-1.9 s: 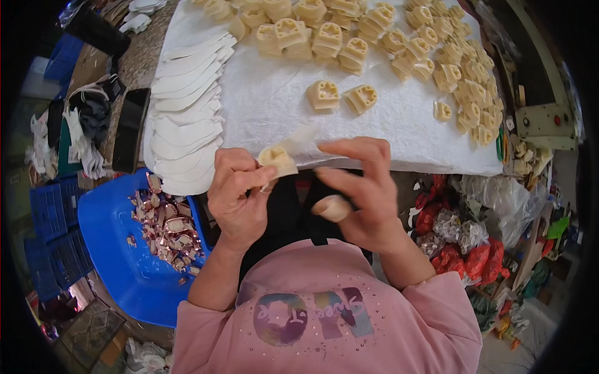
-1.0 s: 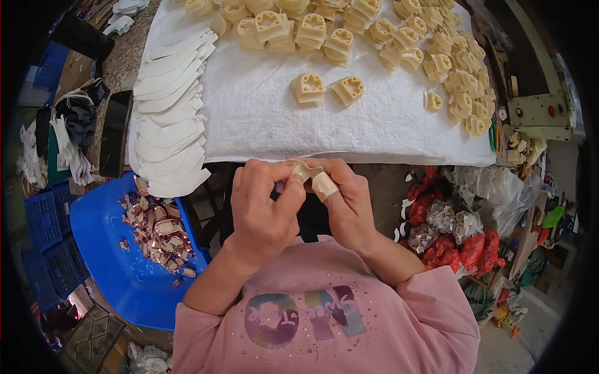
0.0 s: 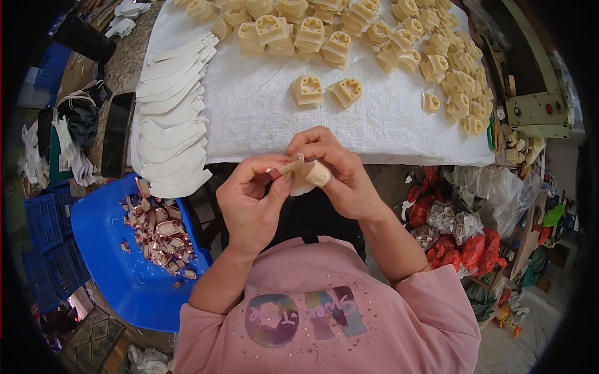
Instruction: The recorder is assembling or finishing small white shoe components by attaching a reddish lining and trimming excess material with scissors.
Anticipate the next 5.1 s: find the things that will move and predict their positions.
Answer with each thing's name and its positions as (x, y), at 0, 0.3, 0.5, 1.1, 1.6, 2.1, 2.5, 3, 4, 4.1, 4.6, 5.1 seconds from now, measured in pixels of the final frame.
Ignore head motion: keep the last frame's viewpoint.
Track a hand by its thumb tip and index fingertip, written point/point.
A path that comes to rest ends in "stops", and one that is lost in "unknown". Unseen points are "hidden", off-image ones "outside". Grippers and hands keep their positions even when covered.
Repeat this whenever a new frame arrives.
beige plastic shoe heel: (299, 180) (299, 182) (302, 185) (301, 174) (298, 191) (295, 185) (289, 174) (286, 165) (300, 181) (299, 179) (293, 174) (280, 175)
white-backed metallic pink heel cover strip: (284, 169) (286, 168) (292, 177) (286, 176) (285, 178) (287, 172) (280, 167) (281, 159) (305, 195) (306, 193) (300, 188) (289, 176)
left hand: (288, 175)/(279, 160) (290, 173)/(285, 167) (298, 176)/(290, 172) (277, 181)/(282, 139) (275, 185)/(286, 141) (278, 176)/(275, 139) (272, 166)/(275, 132) (298, 204)/(266, 125) (312, 183)/(295, 160) (314, 180)/(294, 160) (306, 168)/(283, 157) (294, 181)/(281, 161)
right hand: (303, 174)/(293, 160) (301, 173)/(299, 160) (303, 173)/(305, 166) (302, 182)/(305, 142) (302, 166)/(292, 157) (291, 184)/(275, 166) (298, 179)/(278, 152) (287, 173)/(295, 158) (315, 154)/(304, 161) (312, 156)/(301, 159) (304, 158)/(291, 151) (300, 175)/(276, 154)

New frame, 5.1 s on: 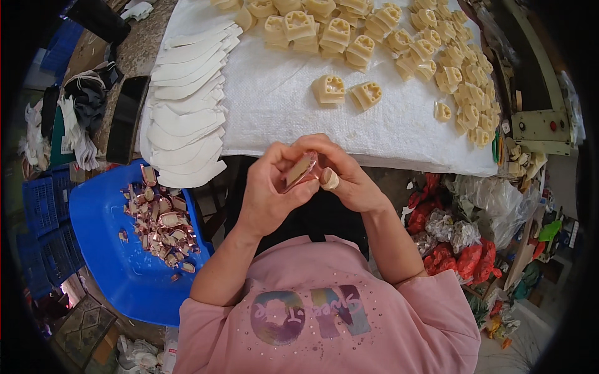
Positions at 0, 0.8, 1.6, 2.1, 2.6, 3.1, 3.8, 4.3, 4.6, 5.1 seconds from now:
beige plastic shoe heel: (300, 171) (173, 187) hidden hidden hidden hidden hidden hidden hidden hidden
white-backed metallic pink heel cover strip: (310, 173) (170, 183) hidden hidden hidden hidden hidden hidden hidden hidden
beige plastic shoe heel: (367, 93) (367, 93) (367, 93) (367, 93) (365, 94) (384, 87) (380, 89) (391, 75) (373, 114) (312, 176)
white-backed metallic pink heel cover strip: hidden hidden (179, 123) (257, 153) (289, 142) (321, 133) (313, 147) (308, 148) (287, 145) (270, 157)
beige plastic shoe heel: hidden hidden hidden hidden hidden (376, 97) (368, 102) (359, 98) stops
left hand: (315, 178)/(302, 157) (174, 194)/(167, 184) (178, 156)/(170, 142) (257, 160)/(264, 137) (268, 138)/(292, 127) (314, 133)/(332, 128) (301, 144)/(322, 140) (295, 145)/(316, 140) (273, 144)/(296, 132) (273, 167)/(297, 142)
right hand: (322, 172)/(298, 149) (246, 143)/(238, 125) (206, 122)/(196, 120) (280, 162)/(278, 151) (376, 113)/(374, 92) (389, 111)/(386, 85) (389, 106)/(379, 82) (385, 92)/(387, 73) (370, 124)/(379, 99) (317, 171)/(325, 163)

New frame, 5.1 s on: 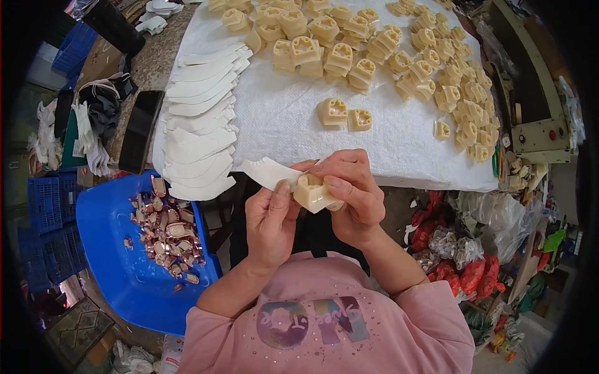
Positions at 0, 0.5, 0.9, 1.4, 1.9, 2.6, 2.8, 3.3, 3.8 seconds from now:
beige plastic shoe heel: (314, 193) (315, 179) (307, 177) (312, 177) (316, 193) (302, 190) (314, 200) (316, 188) (316, 190)
white-backed metallic pink heel cover strip: (276, 175) (284, 175) (292, 177) (300, 176) (310, 186) (321, 171) (323, 185) (314, 180) (323, 186)
left hand: (278, 184)/(302, 161) (288, 186)/(302, 163) (282, 180)/(289, 171) (294, 188)/(297, 169) (318, 190)/(306, 188) (295, 197)/(293, 196) (305, 210)/(306, 208) (304, 200)/(307, 199) (305, 200)/(303, 201)
right hand: (319, 189)/(326, 181) (318, 179)/(323, 169) (329, 190)/(319, 186) (324, 183)/(317, 177) (320, 205)/(315, 198) (332, 189)/(328, 175) (344, 182)/(330, 178) (329, 187)/(318, 184) (331, 188)/(323, 183)

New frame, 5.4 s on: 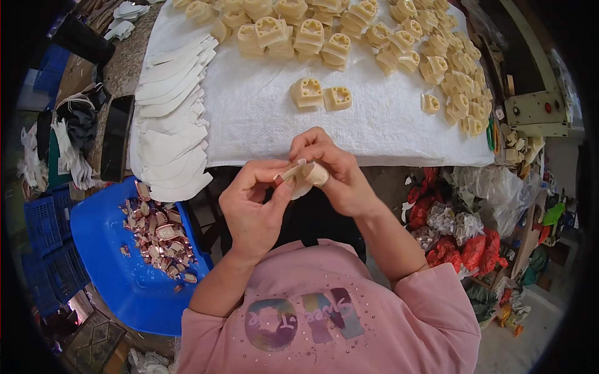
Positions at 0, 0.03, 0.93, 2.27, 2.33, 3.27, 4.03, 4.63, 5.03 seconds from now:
beige plastic shoe heel: (299, 182) (298, 183) (306, 168) (288, 189) (289, 188) (287, 170) (298, 187) (288, 174) (281, 176)
white-backed metallic pink heel cover strip: (289, 172) (288, 173) (291, 175) (285, 177) (286, 179) (298, 173) (304, 204) (297, 190) (291, 177)
left hand: (289, 180)/(282, 173) (290, 180)/(283, 172) (282, 206)/(286, 172) (273, 178)/(278, 146) (277, 181)/(279, 147) (307, 189)/(287, 148) (314, 189)/(294, 171) (303, 169)/(278, 163) (297, 184)/(286, 170)
right hand: (303, 174)/(293, 164) (300, 176)/(293, 167) (305, 183)/(302, 137) (295, 189)/(275, 165) (295, 191)/(276, 165) (304, 163)/(301, 155) (310, 161)/(300, 168) (299, 160)/(287, 156) (303, 177)/(277, 151)

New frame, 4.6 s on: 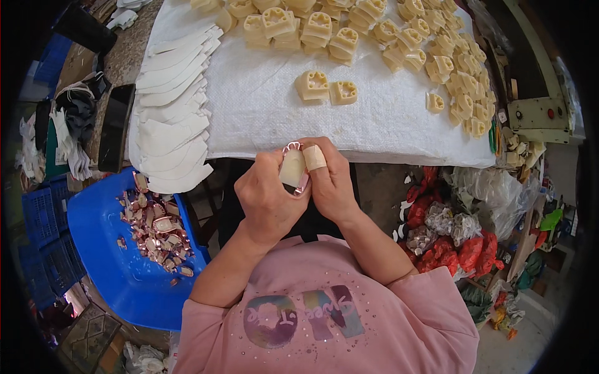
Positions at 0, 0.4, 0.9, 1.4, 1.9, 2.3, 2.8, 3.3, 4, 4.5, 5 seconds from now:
beige plastic shoe heel: (293, 168) (286, 169) (255, 173) hidden hidden hidden hidden hidden hidden hidden hidden
white-backed metallic pink heel cover strip: (301, 184) (296, 170) (251, 168) hidden hidden hidden hidden hidden hidden hidden hidden
beige plastic shoe heel: (343, 93) (343, 93) (343, 93) (343, 93) (343, 93) (343, 93) (343, 93) (362, 79) (293, 177) (285, 174) (275, 163)
white-backed metallic pink heel cover strip: hidden hidden hidden hidden (154, 140) (191, 96) (254, 157) (265, 146) (251, 157) (248, 164) (254, 161)
left hand: (307, 164)/(283, 156) (302, 179)/(291, 164) (259, 183)/(253, 176) (138, 222)/(125, 214) (175, 177)/(160, 160) (171, 175)/(159, 158) (244, 158)/(268, 148) (241, 145)/(266, 129) (249, 162)/(276, 139) (253, 170)/(279, 146) (239, 165)/(250, 156)
right hand: (305, 154)/(292, 150) (310, 172)/(283, 144) (260, 172)/(263, 159) (193, 145)/(181, 133) (174, 136)/(166, 134) (194, 103)/(196, 97) (303, 150)/(294, 127) (364, 97)/(359, 73) (298, 171)/(305, 162) (294, 170)/(292, 160) (298, 171)/(289, 161)

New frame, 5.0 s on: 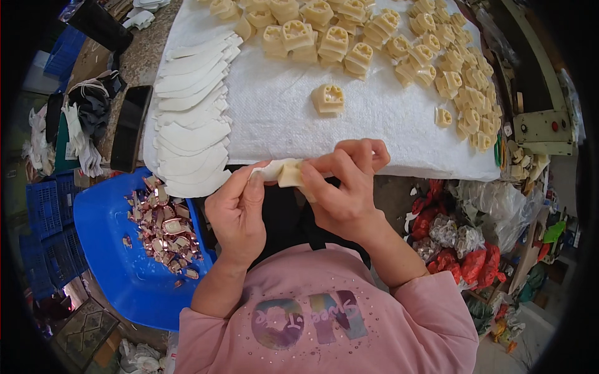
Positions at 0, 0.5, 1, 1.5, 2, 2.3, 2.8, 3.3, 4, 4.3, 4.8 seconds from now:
beige plastic shoe heel: (292, 174) (296, 169) (306, 191) (297, 185) (307, 198) (313, 186) (301, 183) (318, 192) (319, 188) (315, 182) (308, 192)
white-backed metallic pink heel cover strip: (271, 170) (287, 169) (296, 187) (290, 198) (319, 178) (318, 177) (309, 181) (311, 192) (311, 178) (326, 188) (295, 184)
left hand: (257, 174)/(267, 165) (285, 184)/(284, 164) (302, 189)/(294, 183) (292, 191)/(289, 187) (301, 205)/(300, 205) (302, 199)/(305, 197) (294, 188)/(288, 188) (305, 197)/(302, 192) (312, 185)/(303, 181) (313, 193)/(302, 188) (300, 187)/(304, 152)
right hand: (312, 182)/(305, 173) (311, 184)/(305, 178) (312, 198)/(306, 191) (307, 193)/(302, 181) (340, 175)/(324, 166) (339, 180)/(322, 177) (332, 168)/(315, 168) (309, 175)/(302, 163) (317, 183)/(319, 174) (323, 188)/(314, 154) (306, 201)/(304, 171)

